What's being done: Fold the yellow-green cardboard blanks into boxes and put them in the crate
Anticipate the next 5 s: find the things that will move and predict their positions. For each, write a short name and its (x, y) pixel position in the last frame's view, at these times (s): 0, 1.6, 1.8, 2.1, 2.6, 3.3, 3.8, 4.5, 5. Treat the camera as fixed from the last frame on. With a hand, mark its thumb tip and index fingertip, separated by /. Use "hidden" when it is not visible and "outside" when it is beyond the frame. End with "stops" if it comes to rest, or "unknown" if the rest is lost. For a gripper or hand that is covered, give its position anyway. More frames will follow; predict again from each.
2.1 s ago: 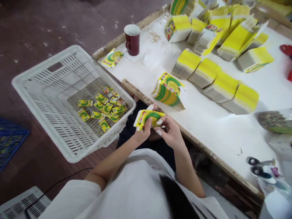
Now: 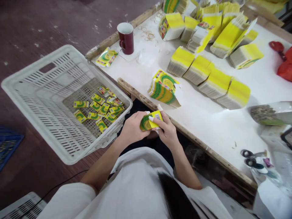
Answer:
yellow-green cardboard box: (151, 121) (71, 103) stops
yellow-green cardboard box: (166, 82) (142, 114) (139, 113) (133, 115) (147, 117) (154, 126) (152, 122) (143, 117) (77, 110)
left hand: (150, 129)/(150, 115) (147, 112)/(149, 110) (144, 111)/(149, 111) (134, 111)/(139, 116) (126, 107)/(142, 109) (157, 132)/(157, 118) (150, 129)/(151, 115) (147, 124)/(139, 110) (131, 113)/(134, 111)
right hand: (155, 125)/(150, 118) (148, 123)/(155, 120) (148, 127)/(152, 121) (137, 139)/(145, 128) (160, 120)/(162, 122) (156, 118)/(150, 111) (157, 123)/(160, 108) (149, 123)/(157, 107) (174, 90)/(174, 88)

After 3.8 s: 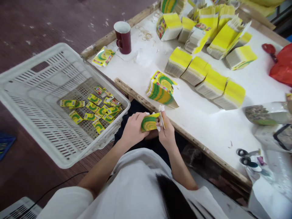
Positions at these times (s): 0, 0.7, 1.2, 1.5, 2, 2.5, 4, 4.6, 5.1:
yellow-green cardboard box: (150, 122) (141, 117) (73, 111) stops
yellow-green cardboard box: hidden (165, 82) (164, 81) (163, 82) (157, 91) (138, 118) (146, 121) stops
left hand: (149, 130)/(149, 116) (145, 126)/(137, 111) (129, 114)/(132, 112) (138, 115)/(138, 113) (144, 118)/(147, 114) unknown
right hand: (155, 125)/(158, 109) (148, 125)/(155, 109) (172, 90)/(172, 89) (167, 93)/(172, 90) (165, 104)/(169, 99) (144, 126)/(148, 120) (155, 121)/(163, 108) (151, 125)/(148, 114) (153, 129)/(148, 123)

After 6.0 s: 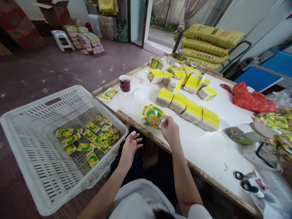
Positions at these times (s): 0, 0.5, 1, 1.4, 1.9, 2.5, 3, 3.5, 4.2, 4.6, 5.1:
yellow-green cardboard box: (154, 116) (136, 144) (139, 144) (144, 140) (146, 146) (145, 147) (145, 147) (103, 135) (86, 135) stops
yellow-green cardboard box: hidden hidden hidden hidden hidden hidden (155, 111) (155, 111) (158, 109) (135, 140) (134, 143)
left hand: (134, 138)/(135, 133) (140, 140)/(144, 138) (137, 143)/(136, 137) (127, 136)/(133, 131) (150, 155)/(148, 138) (145, 153)/(144, 137) (145, 155)/(145, 142) (102, 136)/(116, 132) (136, 136)/(138, 137) (136, 137)/(141, 133) (133, 138)/(138, 138)
right hand: (158, 126)/(161, 123) (141, 152)/(146, 148) (140, 153)/(144, 145) (154, 143)/(151, 144) (152, 143)/(158, 130) (147, 147)/(145, 135) (152, 150)/(145, 148) (156, 126)/(157, 119) (161, 119)/(164, 118) (147, 148)/(147, 145) (134, 162)/(140, 153)

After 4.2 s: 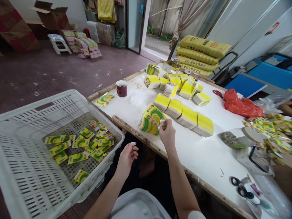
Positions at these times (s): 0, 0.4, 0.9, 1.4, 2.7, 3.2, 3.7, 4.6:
yellow-green cardboard box: (155, 115) (132, 148) (131, 151) (135, 147) (146, 159) (140, 154) (142, 153) hidden
right hand: (159, 125)/(162, 124) (144, 156)/(144, 153) (131, 172)/(137, 162) (138, 158)/(141, 151) (149, 155)/(141, 146) (145, 157)/(139, 144) (144, 160)/(141, 147) (157, 125)/(160, 123)

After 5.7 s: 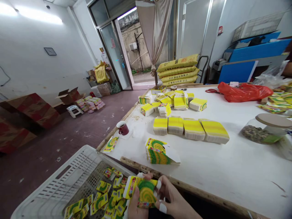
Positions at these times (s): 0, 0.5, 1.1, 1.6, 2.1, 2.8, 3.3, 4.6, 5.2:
yellow-green cardboard box: (142, 190) (146, 188) (147, 187) (158, 200) (160, 203) (156, 195) (156, 195) hidden hidden
left hand: (136, 184)/(143, 180) (141, 186)/(139, 179) (131, 184)/(135, 176) (165, 211)/(155, 183) (164, 207)/(156, 189) (160, 206)/(157, 188) (161, 206)/(158, 186) (140, 186)/(141, 184) (155, 197)/(150, 188)
right hand: (156, 209)/(160, 193) (151, 204)/(154, 194) (165, 188)/(160, 191) (165, 186)/(165, 165) (157, 193)/(150, 184) (163, 199)/(152, 188) (164, 197)/(154, 191) (166, 149)/(163, 148) (165, 153)/(164, 149)

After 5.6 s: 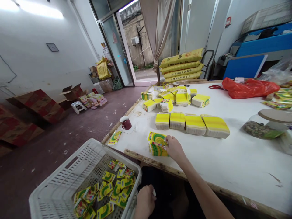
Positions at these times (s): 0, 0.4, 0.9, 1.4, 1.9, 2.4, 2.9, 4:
yellow-green cardboard box: (158, 139) (155, 140) (142, 177) (147, 176) (154, 180) (165, 187) (159, 180) hidden
left hand: (151, 199)/(154, 196) (158, 185)/(155, 170) (142, 173)/(147, 168) unknown
right hand: (165, 146)/(165, 142) (166, 149)/(166, 146) (155, 186)/(155, 175) (155, 195)/(153, 181) (166, 173)/(159, 178) (162, 176)/(154, 166) (164, 180)/(152, 171) (166, 144)/(165, 142)

